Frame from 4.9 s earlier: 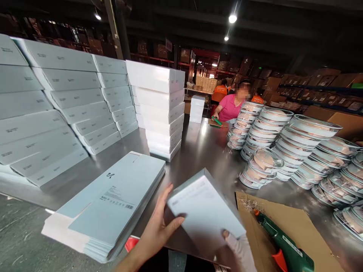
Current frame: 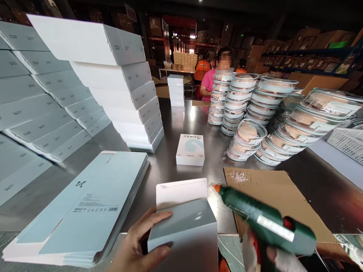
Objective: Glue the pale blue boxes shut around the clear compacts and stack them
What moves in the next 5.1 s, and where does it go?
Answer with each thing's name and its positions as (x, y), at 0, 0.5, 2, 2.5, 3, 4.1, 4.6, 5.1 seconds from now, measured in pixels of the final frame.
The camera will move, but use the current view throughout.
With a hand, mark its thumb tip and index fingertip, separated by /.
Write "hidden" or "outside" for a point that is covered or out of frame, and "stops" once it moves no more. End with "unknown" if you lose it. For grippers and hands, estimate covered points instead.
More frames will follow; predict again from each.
green glue gun: (267, 223) (268, 206) (268, 206) (268, 206) (268, 206) (268, 206) (243, 207) (188, 208)
pale blue box: (184, 227) (192, 234) hidden (161, 201) (185, 213) (174, 206) (175, 199) (176, 197)
left hand: (167, 242)/(168, 214) (167, 260)/(175, 226) unknown
right hand: (263, 239)/(249, 231) (240, 229)/(245, 194) (243, 153)/(238, 143) (270, 122)/(268, 123) unknown

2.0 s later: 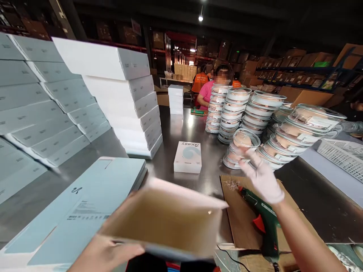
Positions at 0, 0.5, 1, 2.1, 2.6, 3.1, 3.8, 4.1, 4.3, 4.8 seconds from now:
green glue gun: (264, 218) (264, 218) (264, 218) (264, 218) (238, 215) (186, 210) (257, 204) (251, 210) (240, 210) (240, 210)
pale blue box: hidden (160, 205) (182, 218) (172, 211) (173, 204) (174, 202) (176, 204) (174, 204) (173, 202) (168, 207)
right hand: (237, 161)/(233, 152) (262, 133)/(260, 134) unknown

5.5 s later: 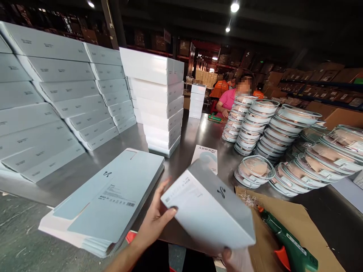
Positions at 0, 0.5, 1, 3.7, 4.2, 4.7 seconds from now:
green glue gun: (286, 242) (286, 242) (286, 242) hidden hidden (283, 256)
pale blue box: (209, 210) (205, 155) stops
pale blue box: (111, 193) (111, 193) (112, 189) (197, 239) (196, 238) (193, 246)
left hand: (170, 202)/(167, 181) (126, 190)/(127, 188) (108, 171)/(94, 172) (180, 256)/(189, 228) (184, 257)/(193, 230) (175, 259)/(181, 230)
right hand: (222, 226)/(225, 206) (203, 163)/(206, 156) (206, 186)/(206, 174) unknown

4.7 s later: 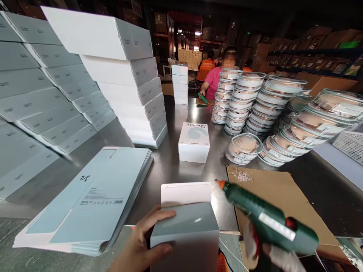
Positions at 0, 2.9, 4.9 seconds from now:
green glue gun: (269, 219) (279, 211) (217, 199)
pale blue box: (186, 227) (187, 202) (183, 192)
clear oval compact: (246, 145) (182, 197) hidden
left hand: (170, 241)/(173, 215) (174, 220)/(165, 179) (179, 201)/(180, 181)
right hand: (254, 234)/(247, 232) (222, 195)/(224, 172) (210, 204)/(209, 207)

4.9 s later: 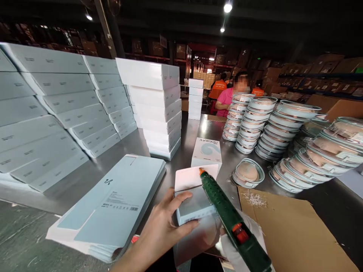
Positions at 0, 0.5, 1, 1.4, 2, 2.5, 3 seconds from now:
green glue gun: (231, 219) (282, 224) (288, 229) (293, 233) (293, 233) (293, 233) hidden
pale blue box: (196, 208) (193, 210) (195, 211) (193, 215) (193, 219) (204, 219) (207, 143)
left hand: (192, 217)/(193, 196) (181, 218)/(184, 196) (180, 230)/(186, 207) (176, 227)/(176, 209) (178, 229)/(187, 225) (159, 206)/(159, 188) (109, 186)/(110, 181)
right hand: (223, 224)/(222, 228) (272, 236)/(253, 236) unknown

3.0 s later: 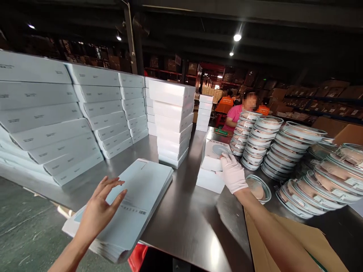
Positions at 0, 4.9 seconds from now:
pale blue box: (129, 200) outside
left hand: (124, 188)/(124, 183) outside/(192, 252)
right hand: (219, 170)/(218, 157) (283, 269)/(286, 249)

